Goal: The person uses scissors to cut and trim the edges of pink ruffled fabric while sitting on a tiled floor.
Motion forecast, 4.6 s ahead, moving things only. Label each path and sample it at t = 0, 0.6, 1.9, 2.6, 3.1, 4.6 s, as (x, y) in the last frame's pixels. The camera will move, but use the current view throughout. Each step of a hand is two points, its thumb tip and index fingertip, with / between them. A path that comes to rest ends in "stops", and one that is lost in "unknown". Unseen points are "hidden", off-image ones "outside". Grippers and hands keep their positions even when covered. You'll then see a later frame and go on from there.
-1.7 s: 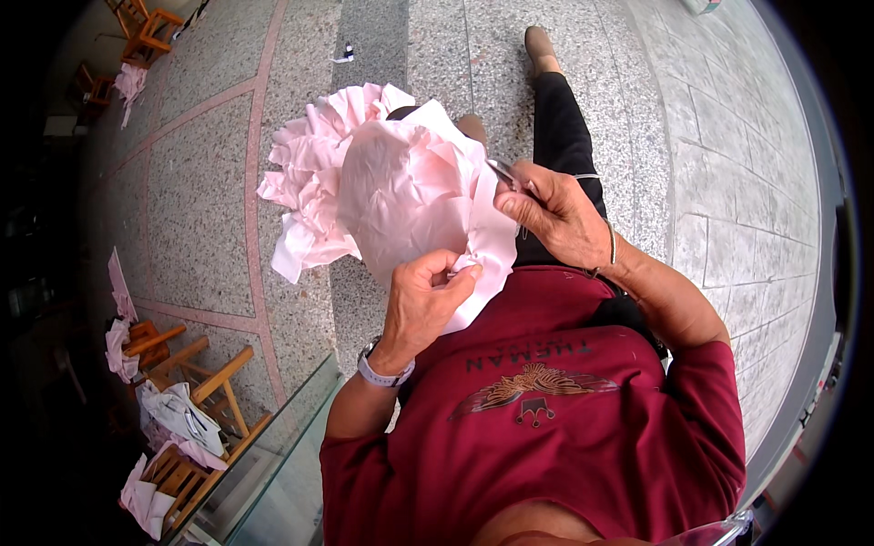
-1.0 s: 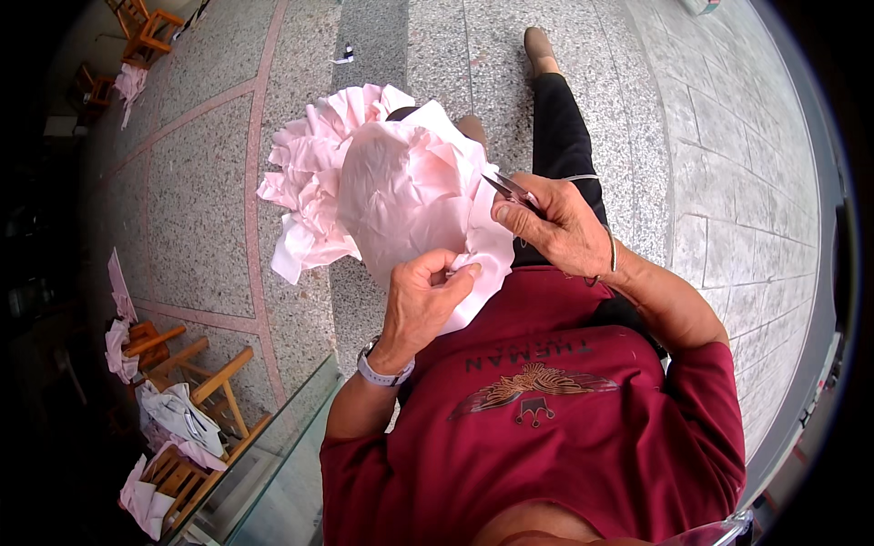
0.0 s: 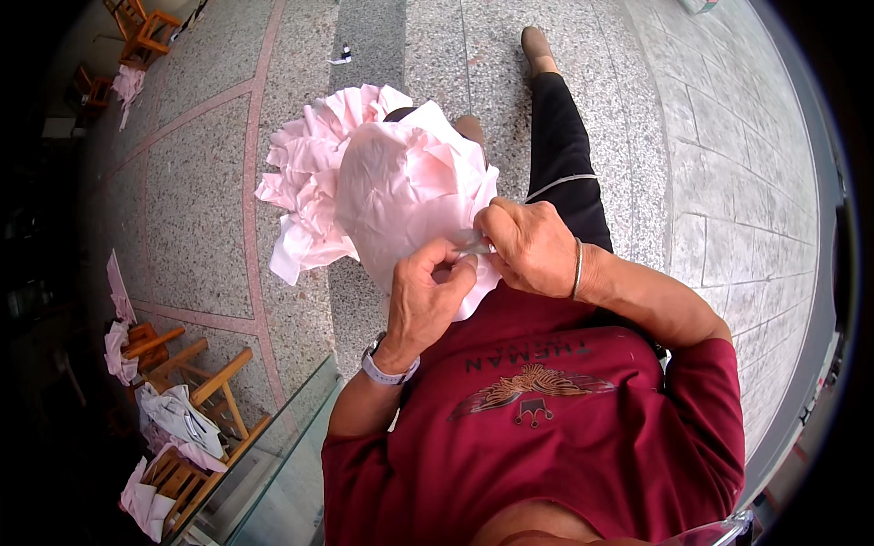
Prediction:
small metal thread snips: (474, 243) (472, 215) (464, 216) (511, 186) (491, 238) (480, 253)
left hand: (473, 262)/(470, 259) (472, 261)/(470, 267) (462, 269)/(458, 270) (425, 281)/(422, 277) (451, 260)/(456, 255) (445, 260)/(459, 262)
right hand: (499, 246)/(487, 225) (473, 244)/(470, 230) (453, 252)/(454, 248) (506, 203)/(494, 200) (488, 248)/(484, 258) (480, 260)/(490, 284)

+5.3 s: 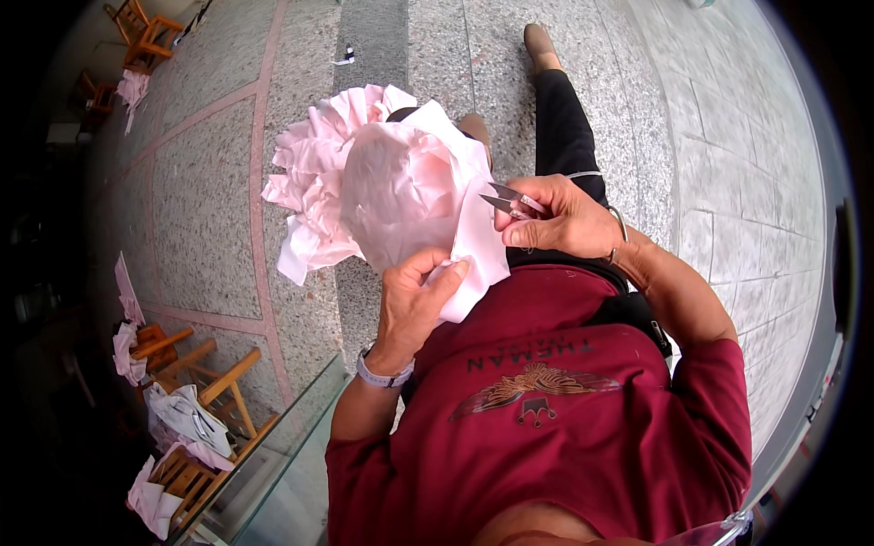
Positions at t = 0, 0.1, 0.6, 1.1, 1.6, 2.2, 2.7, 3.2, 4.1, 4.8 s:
small metal thread snips: (515, 203) (497, 214) (474, 221) (464, 239) (472, 200) (479, 203) (547, 121) (568, 107) (468, 261) (463, 246)
left hand: (460, 269)/(464, 268) (460, 269)/(463, 268) (463, 264)/(463, 266) (456, 251)/(466, 248) (452, 251)/(457, 258) (463, 248)/(463, 250) (451, 271)/(450, 270) (426, 266)/(427, 266) (425, 266)/(440, 260) (427, 271)/(439, 260)
right hand: (500, 239)/(502, 239) (485, 252)/(486, 241) (466, 253)/(470, 249) (490, 245)/(481, 229) (481, 215)/(484, 208) (477, 214)/(476, 211) (535, 133)/(535, 136) (560, 110)/(557, 101) (469, 271)/(464, 281) (460, 257)/(476, 280)

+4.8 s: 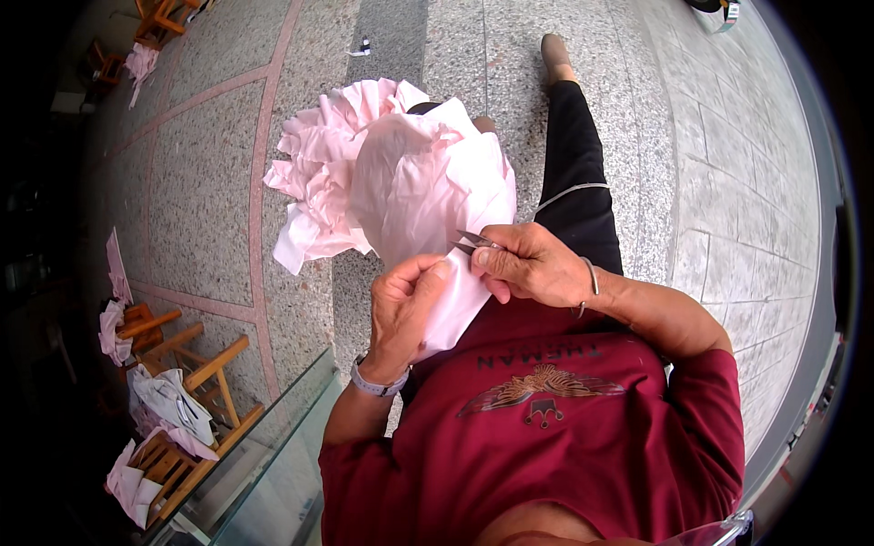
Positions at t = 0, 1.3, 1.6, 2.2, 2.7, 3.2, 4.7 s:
small metal thread snips: (482, 246) (482, 261) (481, 283) (484, 259) (485, 260) (483, 277) (477, 209)
left hand: (443, 268)/(455, 259) (451, 274)/(460, 259) (463, 277)/(469, 269) (442, 274)/(453, 252) (442, 276)/(453, 254) (463, 275)/(471, 264) (471, 261)/(467, 259)
right hand: (479, 256)/(491, 281) (481, 272)/(481, 291) (491, 293)/(501, 318) (482, 271)/(482, 289) (484, 269)/(484, 290) (494, 279)/(505, 308) (473, 235)/(475, 227)

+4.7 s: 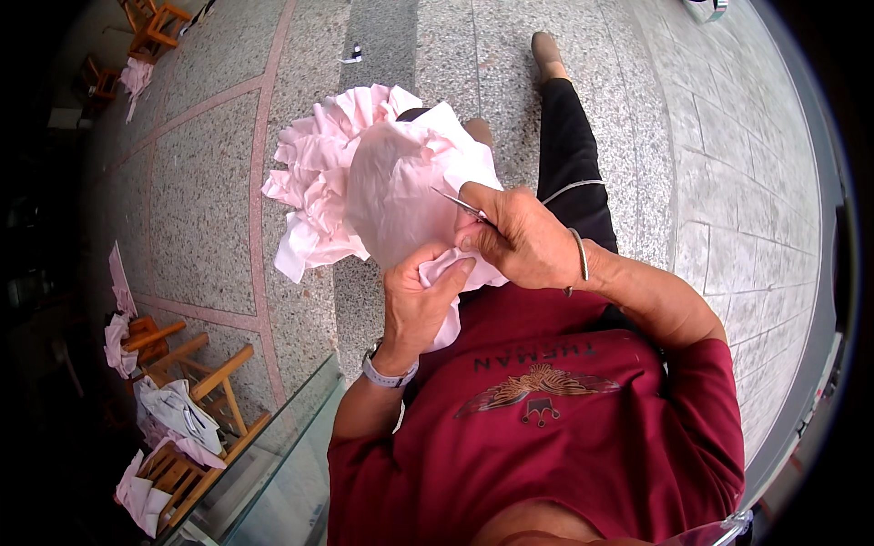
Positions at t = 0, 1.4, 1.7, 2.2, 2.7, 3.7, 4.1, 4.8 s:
small metal thread snips: (468, 209) (505, 167) (450, 247) (449, 260) (435, 256) (443, 259) (440, 256) (469, 220)
pink ruffled fabric piece: (423, 205) (429, 223) (416, 218) stops
left hand: (466, 261)/(461, 259) (402, 270)/(405, 268) (402, 265)/(414, 253) (406, 269)/(425, 254) (413, 268)/(431, 260) (407, 263)/(426, 260) (412, 267)/(428, 265) (424, 270)/(429, 258)
right hand: (465, 234)/(467, 226) (512, 178)/(506, 165) (458, 249)/(462, 263) (462, 266)/(467, 281) (446, 259)/(453, 267) (454, 265)/(458, 277) (451, 262)/(458, 278) (473, 227)/(482, 247)

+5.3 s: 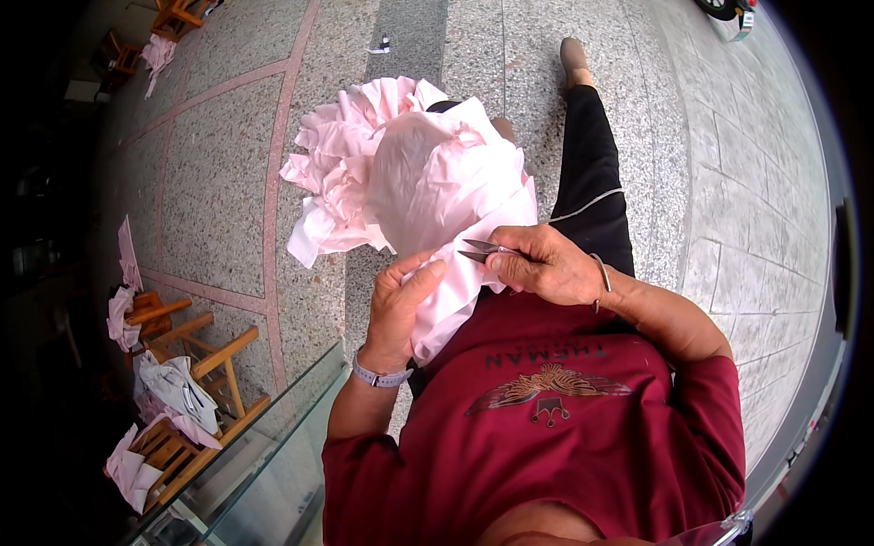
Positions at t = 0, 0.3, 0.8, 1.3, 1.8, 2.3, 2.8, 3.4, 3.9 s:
small metal thread snips: (488, 253) (489, 251) (475, 261) (530, 199) (471, 234) (474, 233) (522, 195) (570, 157) (490, 246)
left hand: (438, 265)/(449, 252) (440, 267)/(451, 253) (460, 270)/(465, 259) (459, 265)/(465, 265) (463, 269)/(468, 268) (469, 267)/(471, 253) (456, 249)/(460, 247) (428, 256)/(427, 258) (423, 255)/(442, 245)
right hand: (490, 265)/(494, 273) (490, 264)/(496, 274) (483, 264)/(486, 286) (516, 225)/(517, 223) (468, 257)/(468, 247) (465, 252)/(466, 247) (472, 313)/(466, 298) (559, 175)/(557, 172) (497, 251)/(494, 266)

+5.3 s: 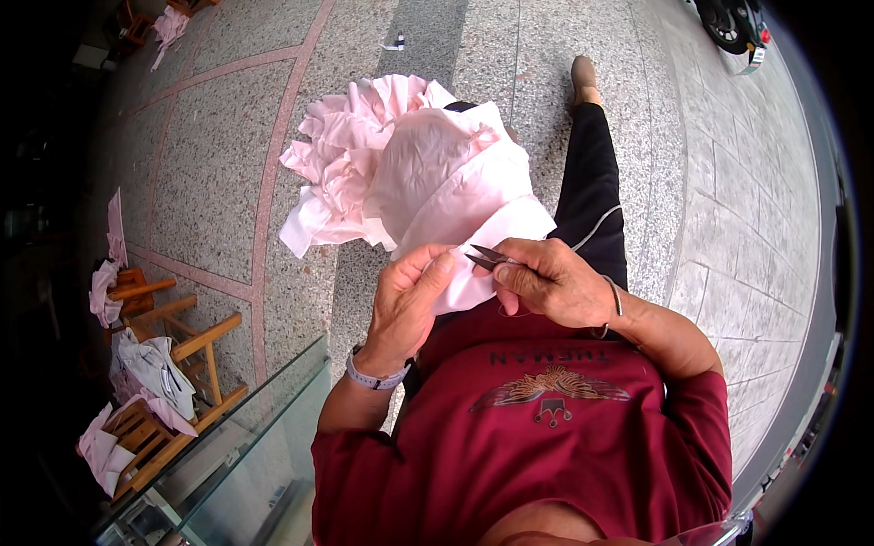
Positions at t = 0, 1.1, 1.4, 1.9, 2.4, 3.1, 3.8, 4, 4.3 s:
small metal thread snips: (493, 259) (479, 247) (486, 247) (487, 252) (486, 249) (488, 254) (510, 213) (503, 230) (480, 232)
left hand: (446, 257)/(467, 252) (453, 256)/(471, 257) (442, 250)/(460, 236) (441, 251)/(462, 239) (447, 255)/(468, 243) (445, 255)/(463, 242) (453, 253)/(470, 243) (448, 253)/(466, 241) (453, 258)/(468, 252)
right hand: (501, 270)/(487, 278) (485, 264)/(495, 271) (492, 259)/(486, 276) (494, 262)/(477, 268) (492, 261)/(486, 274) (498, 265)/(497, 280) (513, 226)/(499, 246) (490, 256)/(490, 242) (483, 255)/(487, 236)

